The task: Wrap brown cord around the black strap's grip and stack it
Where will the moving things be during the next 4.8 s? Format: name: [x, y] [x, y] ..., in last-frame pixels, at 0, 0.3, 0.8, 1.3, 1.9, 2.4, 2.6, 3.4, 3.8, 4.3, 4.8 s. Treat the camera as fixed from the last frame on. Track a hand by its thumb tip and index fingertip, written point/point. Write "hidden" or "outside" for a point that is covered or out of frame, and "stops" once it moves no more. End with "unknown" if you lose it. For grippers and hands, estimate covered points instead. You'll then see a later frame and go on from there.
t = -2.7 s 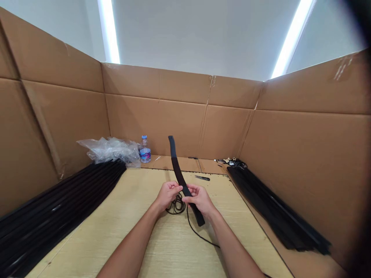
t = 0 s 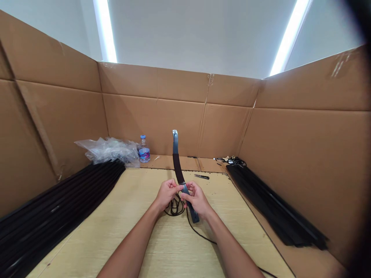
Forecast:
left hand: [183, 186]/[175, 189] [183, 185]/[175, 188] [185, 187]/[178, 189] [186, 188]/[183, 190] [184, 184]/[180, 190] [185, 187]/[180, 188] [185, 187]/[179, 188] [183, 186]/[178, 188] [186, 189]/[182, 189] [187, 187]/[184, 191] [188, 186]/[185, 182]
right hand: [180, 194]/[185, 188] [183, 188]/[185, 188] [182, 192]/[184, 186] [187, 183]/[185, 190] [186, 184]/[185, 189] [181, 194]/[181, 186] [181, 194]/[181, 186] [185, 188]/[186, 188] [182, 194]/[182, 189] [188, 183]/[187, 190] [189, 182]/[189, 190]

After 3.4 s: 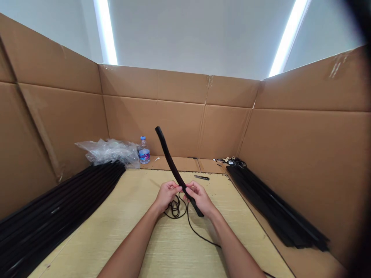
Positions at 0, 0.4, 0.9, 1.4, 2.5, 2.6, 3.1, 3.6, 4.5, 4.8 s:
small black thread snips: [202, 178] [202, 178] [202, 178] [202, 178] [202, 178] [202, 178] [202, 177] [201, 180] [191, 185] [188, 183]
left hand: [183, 187]/[178, 190] [186, 190]/[182, 190] [187, 189]/[184, 193] [188, 187]/[185, 183] [186, 189]/[185, 182] [186, 188]/[185, 182] [187, 188]/[185, 183] [187, 189]/[185, 184] [178, 182]/[176, 179] [178, 182]/[175, 179]
right hand: [185, 189]/[187, 189] [182, 195]/[183, 190] [188, 184]/[187, 192] [189, 183]/[190, 192] [201, 186]/[201, 180] [203, 185]/[202, 179] [201, 185]/[202, 178] [202, 183]/[204, 178] [190, 180]/[188, 182] [185, 186]/[184, 187]

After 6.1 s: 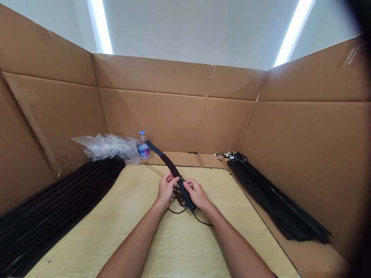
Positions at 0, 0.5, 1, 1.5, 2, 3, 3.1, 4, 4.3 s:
black strap with cord-wrapped grip: [175, 171] [176, 171] [178, 172] [177, 172] [178, 173] [190, 171] [187, 173] [168, 195] [169, 201]
small black thread snips: [184, 181] [186, 180] [187, 181] [187, 180] [194, 177] [208, 173] [204, 173] [196, 183] [196, 187]
left hand: [180, 178]/[177, 174] [181, 179]/[179, 175] [183, 180]/[180, 175] [183, 179]/[181, 175] [184, 180]/[181, 176] [171, 176]/[174, 171] [168, 177]/[174, 171] [188, 207]/[184, 200] [186, 211]/[183, 204]

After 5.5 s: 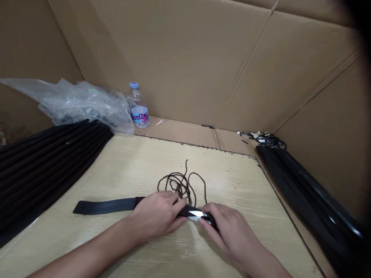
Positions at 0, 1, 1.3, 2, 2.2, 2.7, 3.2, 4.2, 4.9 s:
small black thread snips: [203, 216] [203, 216] [203, 217] [198, 212] [197, 211] [197, 210] [197, 212] [200, 209] [196, 208]
left hand: [184, 218]/[183, 207] [188, 217]/[184, 207] [188, 217]/[184, 208] [186, 217]/[183, 208] [185, 217]/[183, 208] [185, 217]/[183, 209] [186, 216]/[183, 207] [184, 216]/[183, 207] [184, 215]/[187, 200]
right hand: [202, 220]/[203, 219] [203, 221]/[204, 219] [203, 220]/[203, 220] [197, 217]/[199, 217] [196, 217]/[197, 214] [197, 216]/[196, 211] [198, 216]/[197, 213] [201, 214]/[199, 211] [194, 212]/[194, 209]

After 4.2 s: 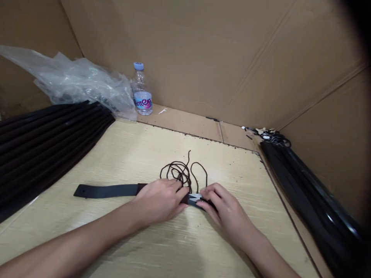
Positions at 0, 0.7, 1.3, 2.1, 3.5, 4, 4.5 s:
small black thread snips: [201, 198] [197, 197] [198, 200] [199, 200] [202, 196] [215, 189] [218, 180]
left hand: [185, 204]/[184, 196] [184, 202]/[188, 189] [185, 203]/[187, 190] [184, 203]/[186, 191] [186, 203]/[186, 191] [186, 203]/[186, 191] [187, 205]/[187, 195]
right hand: [202, 203]/[200, 200] [195, 201]/[195, 198] [200, 203]/[196, 199] [200, 205]/[196, 198] [199, 200]/[196, 197] [209, 193]/[207, 190] [216, 181]/[213, 178]

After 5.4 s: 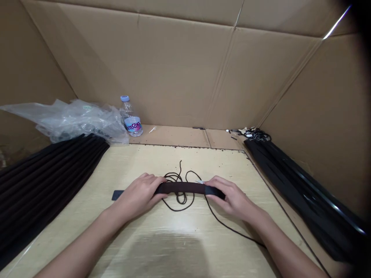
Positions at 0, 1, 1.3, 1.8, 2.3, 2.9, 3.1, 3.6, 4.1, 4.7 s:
black strap with cord-wrapped grip: [181, 187] [186, 195] [186, 198] [185, 195] [185, 194] [185, 194] stops
left hand: [167, 194]/[168, 182] [173, 201]/[174, 191] [174, 203]/[174, 195] [173, 200]/[173, 193] [173, 200]/[173, 195] [172, 200]/[173, 192] [173, 200]/[173, 192] [172, 199]/[172, 191] [172, 199]/[172, 188] [172, 197]/[170, 188]
right hand: [210, 196]/[203, 188] [200, 202]/[196, 192] [200, 205]/[194, 196] [200, 204]/[196, 191] [203, 202]/[197, 194] [204, 203]/[202, 196] [204, 202]/[202, 194] [207, 202]/[206, 194] [209, 202]/[206, 190] [209, 199]/[207, 191]

